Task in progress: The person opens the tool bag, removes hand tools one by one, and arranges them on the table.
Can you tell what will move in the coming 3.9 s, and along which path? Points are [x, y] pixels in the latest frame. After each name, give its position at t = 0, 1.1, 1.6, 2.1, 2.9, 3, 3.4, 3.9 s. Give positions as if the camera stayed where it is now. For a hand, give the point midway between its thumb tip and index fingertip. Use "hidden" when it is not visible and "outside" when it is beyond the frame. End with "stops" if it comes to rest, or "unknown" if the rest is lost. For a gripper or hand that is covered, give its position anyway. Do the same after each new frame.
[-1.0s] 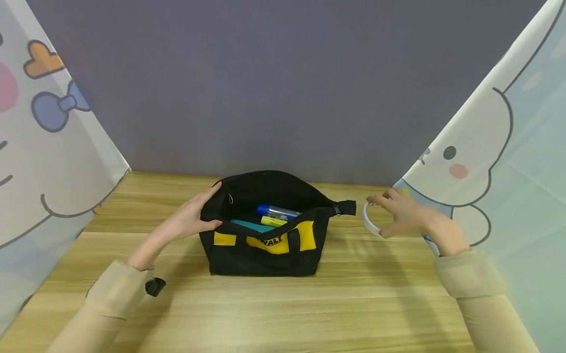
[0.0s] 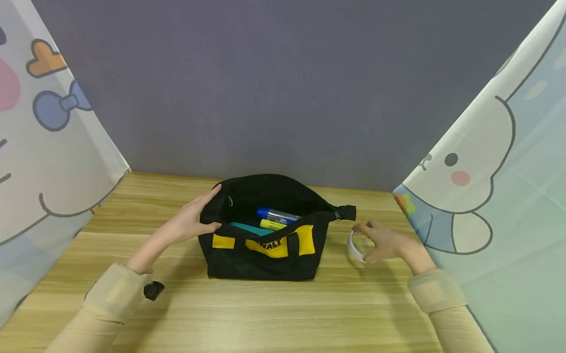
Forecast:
right hand: [362, 247] [352, 254] [352, 254] [351, 256] [356, 241] [359, 234] [358, 208] [335, 197]

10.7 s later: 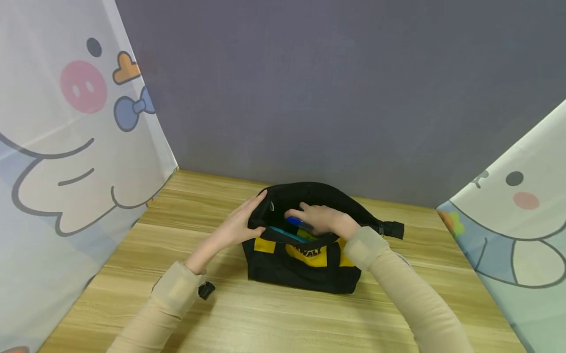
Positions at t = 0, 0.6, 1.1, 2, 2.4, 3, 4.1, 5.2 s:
blue-capped glue bottle: [302, 225] [302, 218] [306, 209] [317, 197] [324, 197] [338, 192] [364, 195] [423, 198]
right hand: [297, 227] [297, 220] [299, 214] [310, 199] [316, 199] [331, 191] [360, 194] [427, 195]

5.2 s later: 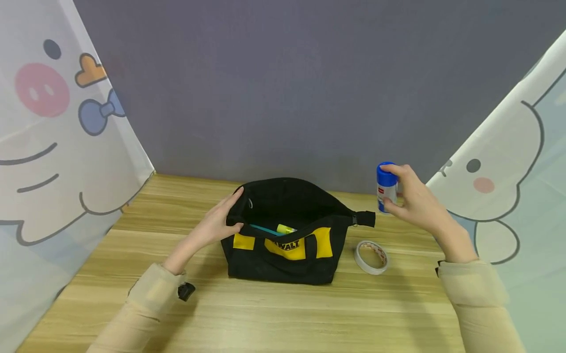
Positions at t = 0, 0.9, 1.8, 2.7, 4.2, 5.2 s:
blue-capped glue bottle: [386, 187] [404, 222] [405, 241] [406, 244] stops
right hand: [390, 184] [411, 217] [416, 238] [418, 242] [442, 219] [399, 191]

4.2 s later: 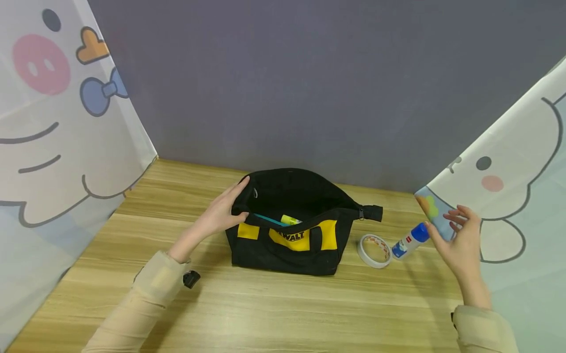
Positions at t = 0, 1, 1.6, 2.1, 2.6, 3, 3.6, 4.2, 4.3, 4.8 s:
right hand: [451, 217] [410, 187] [372, 182] [330, 186] [302, 196] [287, 202] [280, 206] [282, 216] [282, 217] [285, 224]

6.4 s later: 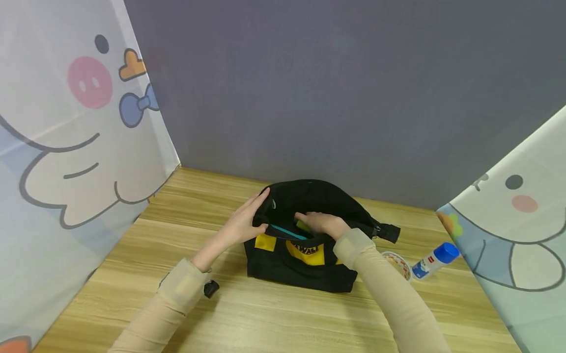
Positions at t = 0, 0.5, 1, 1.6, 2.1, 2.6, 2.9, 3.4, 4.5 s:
yellow glue stick: [303, 226] [300, 220] [299, 219] [298, 213] [302, 206] [314, 201] [324, 199] [345, 196] [421, 204]
right hand: [299, 228] [297, 226] [295, 222] [292, 214] [295, 206] [306, 199] [318, 198] [342, 194] [425, 200]

